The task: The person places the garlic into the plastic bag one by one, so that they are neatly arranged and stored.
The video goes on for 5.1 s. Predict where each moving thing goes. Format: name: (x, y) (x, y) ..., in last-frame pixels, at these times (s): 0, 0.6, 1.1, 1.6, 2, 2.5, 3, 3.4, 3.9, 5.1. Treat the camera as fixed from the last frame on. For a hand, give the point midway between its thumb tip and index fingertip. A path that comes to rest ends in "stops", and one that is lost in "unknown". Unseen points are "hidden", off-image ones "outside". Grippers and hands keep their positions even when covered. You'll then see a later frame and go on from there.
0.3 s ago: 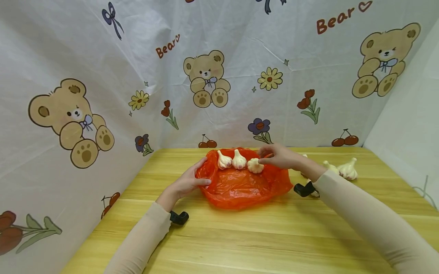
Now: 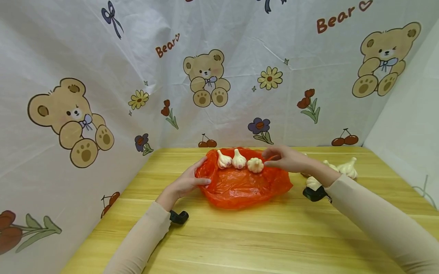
white garlic bulb: (313, 183) (313, 183) (313, 183) (313, 183) (315, 193) (314, 191) (313, 191) (313, 187) (314, 180) (281, 161)
right hand: (266, 162) (290, 164) (303, 170) (303, 179) (302, 185) (306, 190) (305, 189) (305, 185) (306, 180) (276, 161)

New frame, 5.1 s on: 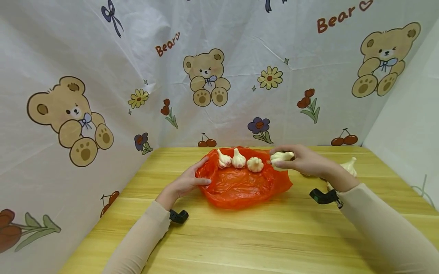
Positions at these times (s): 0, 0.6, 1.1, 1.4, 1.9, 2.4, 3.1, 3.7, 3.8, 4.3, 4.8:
white garlic bulb: (281, 161) (258, 157) (242, 153) (235, 153) (228, 160) (225, 167) (224, 172) stops
right hand: (275, 161) (254, 157) (239, 152) (232, 153) (224, 157) (225, 163) (227, 168) (230, 164) (231, 163) (241, 164) (260, 166)

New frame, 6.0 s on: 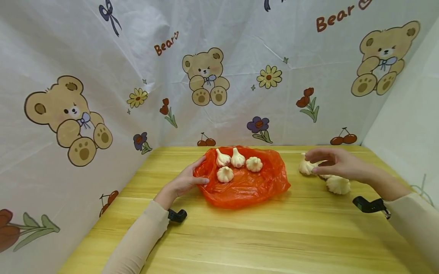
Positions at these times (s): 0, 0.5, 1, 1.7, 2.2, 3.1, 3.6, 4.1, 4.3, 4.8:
white garlic bulb: (338, 185) (338, 185) (338, 185) (336, 186) (339, 189) (338, 186) (324, 178) (313, 170) (309, 167) (290, 161)
right hand: (313, 165) (329, 167) (339, 174) (340, 181) (338, 187) (336, 186) (324, 178) (314, 172) (310, 170) (291, 164)

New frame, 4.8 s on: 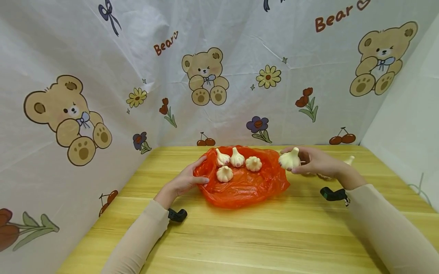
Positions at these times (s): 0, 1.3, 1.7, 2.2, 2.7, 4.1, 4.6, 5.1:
white garlic bulb: (289, 160) (242, 151) (236, 157) (237, 161) (238, 166) (238, 172) stops
right hand: (290, 163) (243, 156) (237, 161) (239, 166) (239, 168) (243, 170) (246, 168) (253, 165)

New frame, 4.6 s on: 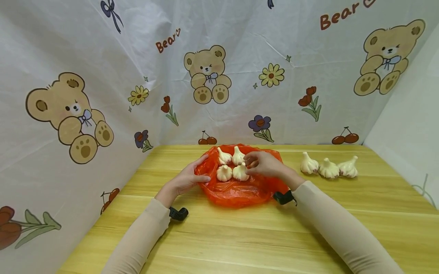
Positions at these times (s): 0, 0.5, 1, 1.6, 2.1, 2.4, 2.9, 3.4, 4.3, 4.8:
right hand: (248, 168) (255, 165) (277, 164) (302, 158) (328, 156) (339, 153) (347, 151) (346, 155) (348, 168) (352, 167)

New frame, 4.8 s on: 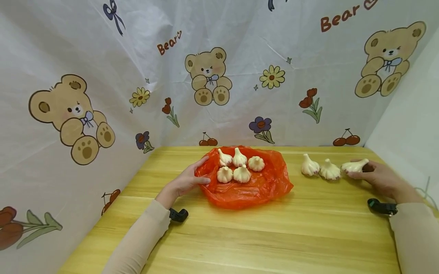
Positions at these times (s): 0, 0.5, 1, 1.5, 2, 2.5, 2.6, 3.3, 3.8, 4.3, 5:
white garlic bulb: (353, 167) (355, 163) (348, 149) (325, 142) (303, 142) (278, 144) (273, 145) (256, 162) (258, 170) (258, 174) (259, 174)
right hand: (353, 169) (356, 165) (349, 151) (327, 145) (305, 144) (280, 146) (274, 147) (260, 167) (262, 174) (262, 173) (264, 169)

